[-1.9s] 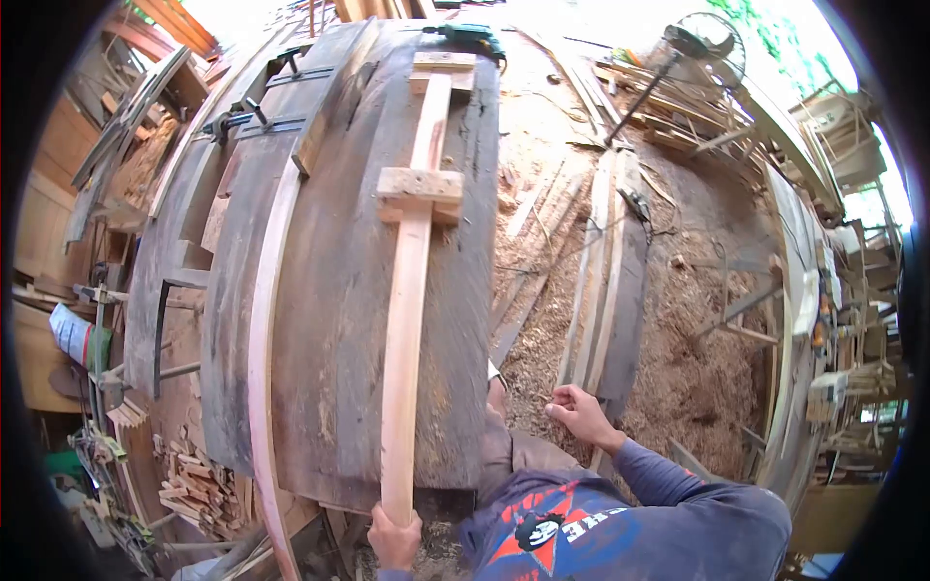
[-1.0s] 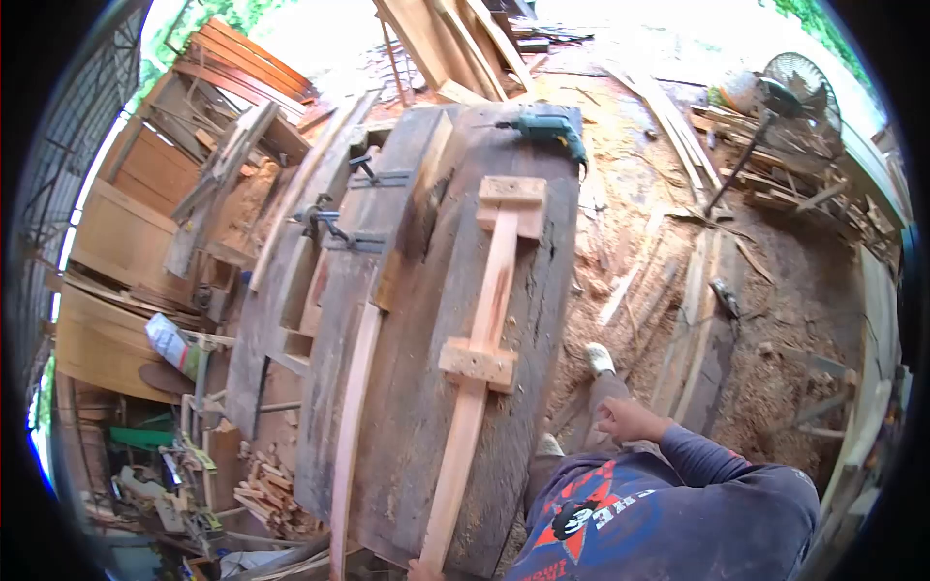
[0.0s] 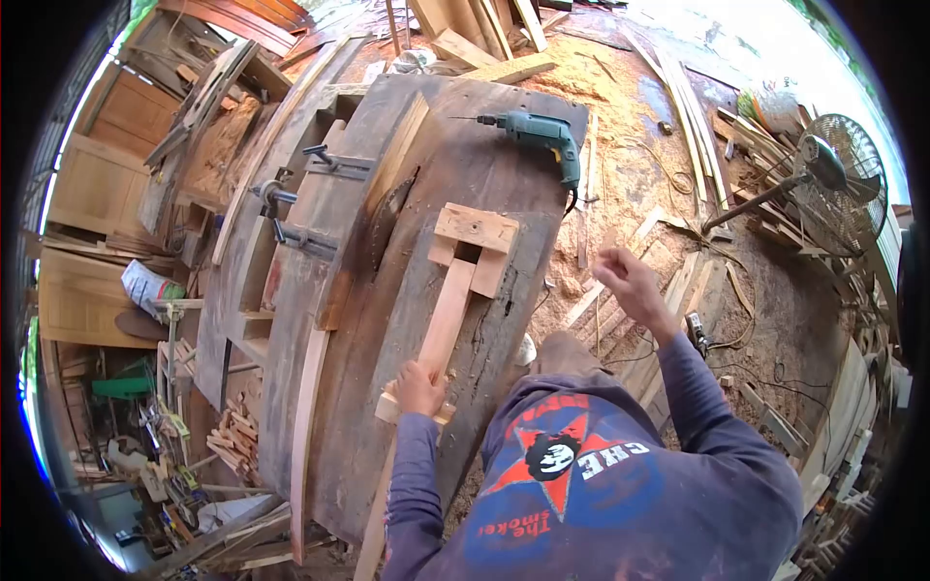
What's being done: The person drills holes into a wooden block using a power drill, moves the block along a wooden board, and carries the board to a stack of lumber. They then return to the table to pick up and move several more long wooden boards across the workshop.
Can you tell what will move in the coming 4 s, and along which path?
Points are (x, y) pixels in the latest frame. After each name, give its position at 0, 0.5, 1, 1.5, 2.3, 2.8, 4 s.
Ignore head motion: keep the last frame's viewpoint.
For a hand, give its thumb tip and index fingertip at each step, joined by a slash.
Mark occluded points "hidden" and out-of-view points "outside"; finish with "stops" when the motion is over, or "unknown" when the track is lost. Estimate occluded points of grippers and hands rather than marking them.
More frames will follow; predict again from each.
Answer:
long pale wooden board: (398, 458) (399, 465) (443, 389) (386, 483) (386, 479) (390, 473) (389, 467)
left hand: (444, 377)/(419, 366) (455, 351)/(430, 345) (461, 338)/(434, 332) (458, 350)/(425, 336) (455, 350)/(429, 340) (463, 319)/(435, 309) (462, 311)/(434, 299)
right hand: (593, 267)/(598, 255) (542, 175)/(549, 178) (535, 179)/(538, 183) (531, 178)/(535, 184) (519, 182)/(530, 196) (523, 181)/(530, 194) (555, 130)/(553, 135)

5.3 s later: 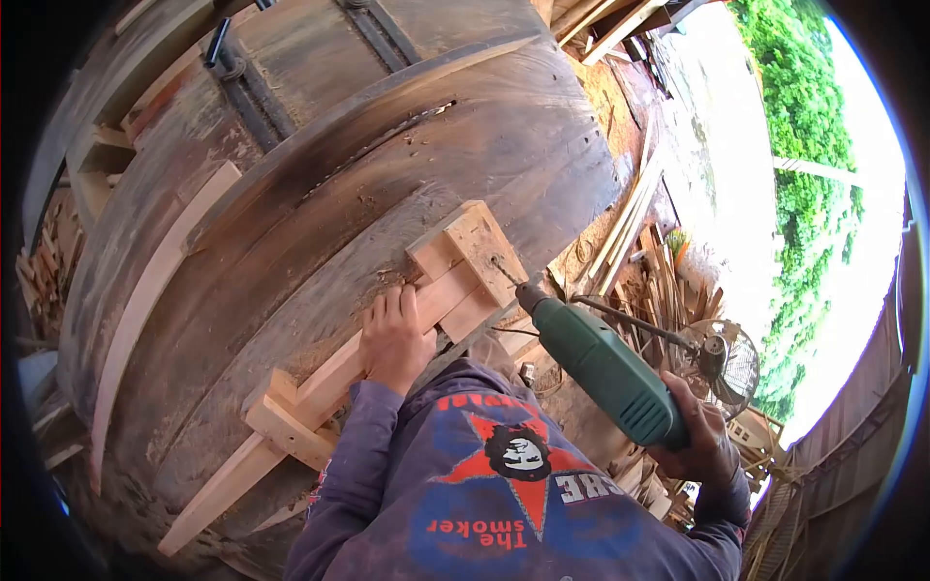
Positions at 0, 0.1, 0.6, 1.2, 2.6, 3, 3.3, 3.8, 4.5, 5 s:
green power drill: (603, 369) (602, 367) (569, 290) (568, 283) (562, 289) stops
left hand: (426, 325)/(410, 287) (428, 325)/(410, 284) (684, 362)/(651, 293) (663, 289)/(635, 261) (648, 308)/(623, 272) (639, 311)/(616, 271) (638, 311)/(616, 271) (629, 308)/(612, 267) (625, 310)/(608, 268) unknown
right hand: (654, 434)/(671, 367) (651, 435)/(670, 365) (649, 416)/(659, 322) (660, 342)/(655, 314) (647, 375)/(638, 300) (629, 353)/(623, 288) (632, 350)/(626, 288) (629, 357)/(625, 288) (624, 335)/(618, 272) (623, 328)/(613, 260)

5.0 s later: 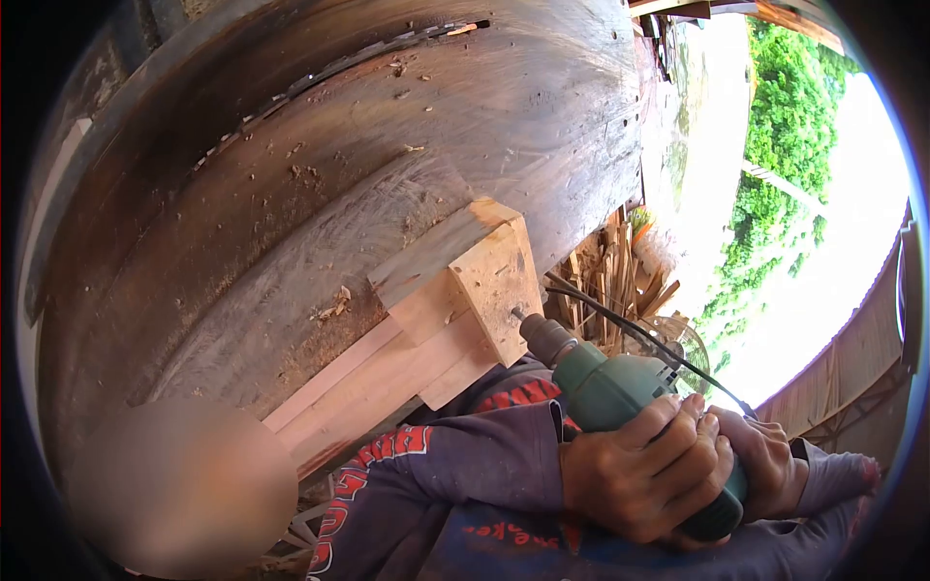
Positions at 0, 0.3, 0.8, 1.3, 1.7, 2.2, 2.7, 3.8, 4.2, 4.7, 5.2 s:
green power drill: (618, 392) (617, 394) (602, 379) (614, 381) (666, 435) (687, 466) (726, 537) outside outside outside outside
right hand: (690, 474)/(715, 398) (692, 479)/(716, 405) (695, 456)/(701, 388) (691, 479)/(703, 388) (694, 478)/(708, 403) (708, 497)/(738, 441) (706, 574)/(726, 536) outside outside outside outside

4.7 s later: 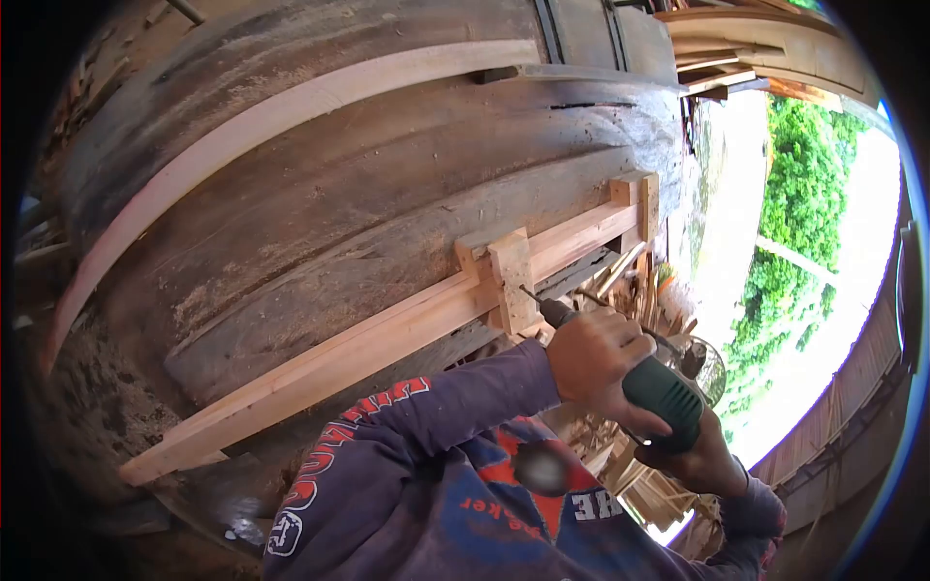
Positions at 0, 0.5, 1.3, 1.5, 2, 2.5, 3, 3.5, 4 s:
green power drill: (652, 386) (636, 302) (624, 312) (621, 310) (606, 301) (608, 285) (668, 441) (796, 481) (718, 254)
left hand: (652, 427)/(639, 349) (651, 407)/(639, 320) (636, 384)/(623, 309) (632, 380)/(617, 308) (620, 360)/(606, 303) (615, 385)/(608, 304) (454, 323)/(438, 289) (442, 316)/(437, 290) (418, 323)/(410, 279)
right hand: (641, 453)/(660, 371) (658, 453)/(663, 352) (643, 425)/(653, 342) (639, 424)/(649, 344) (629, 407)/(636, 335) (626, 410)/(632, 324) (653, 399)/(641, 341) (786, 450)/(799, 399) (689, 265)/(682, 249)

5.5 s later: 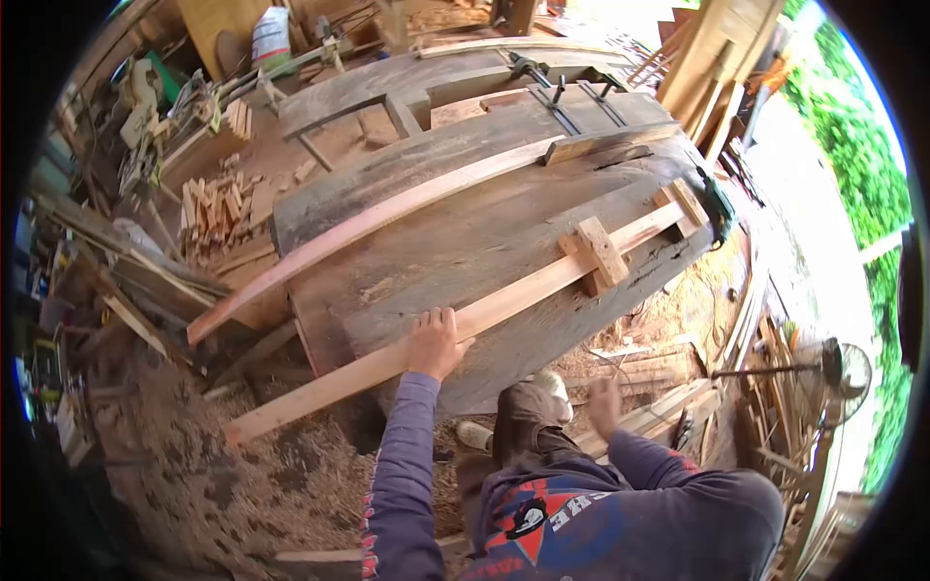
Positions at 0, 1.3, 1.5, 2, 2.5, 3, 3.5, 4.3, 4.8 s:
long pale wooden board: (472, 318) (313, 412) (250, 459) (151, 500) (92, 447) (63, 443) (73, 446) (66, 444) (64, 447)
left hand: (473, 338)/(448, 314) (265, 451)/(248, 430) (216, 491)/(202, 474) (165, 523)/(153, 514) (128, 476)/(117, 474) (85, 438)/(87, 434) (69, 450)/(76, 446) (76, 459)/(80, 457) (77, 455)/(80, 454)
right hand: (593, 376)/(596, 379) (448, 387)/(474, 390) (315, 442)/(320, 430) (137, 426)/(147, 419) (59, 416)/(63, 415) unknown

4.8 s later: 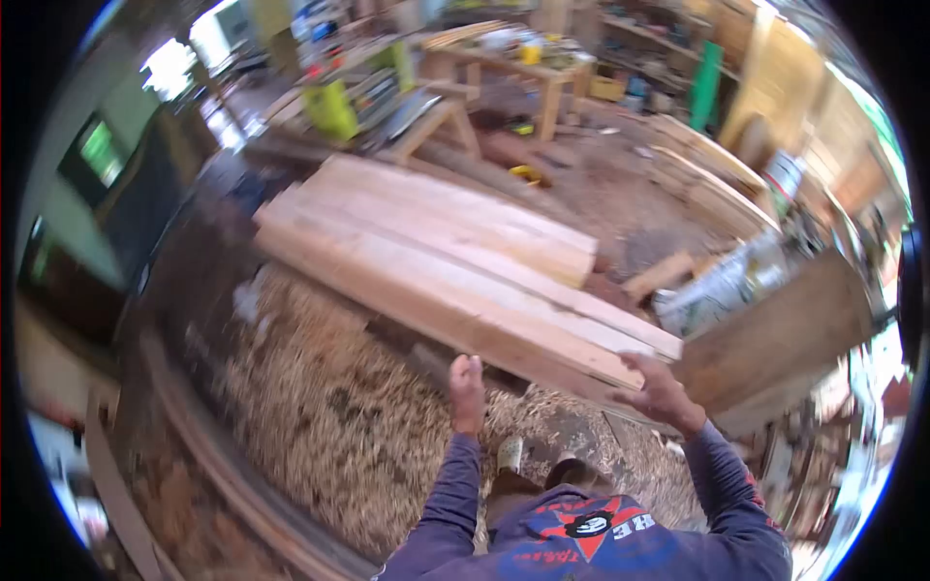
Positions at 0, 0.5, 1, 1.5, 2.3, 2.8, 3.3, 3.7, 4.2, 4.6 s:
long pale wooden board: (487, 320) (613, 361) hidden hidden hidden hidden hidden hidden hidden hidden
long pinkish wooden board: (828, 455) (828, 455) (828, 455) (828, 455) (834, 465) (801, 504) (797, 528) (800, 522) (821, 515) (828, 509)
left hand: (471, 356)/(473, 356) (689, 510)/(685, 510) (599, 530)/(594, 522) (733, 537)/(731, 528) (827, 488)/(828, 476) (770, 521)/(768, 509) (788, 528)/(787, 518) (798, 529)/(799, 518) (812, 542)/(818, 527) (819, 534)/(824, 521)
right hand: (611, 395)/(624, 352) outside outside outside outside (836, 509)/(830, 509) (830, 521)/(825, 523) (829, 524)/(824, 524) (820, 553)/(811, 554) unknown

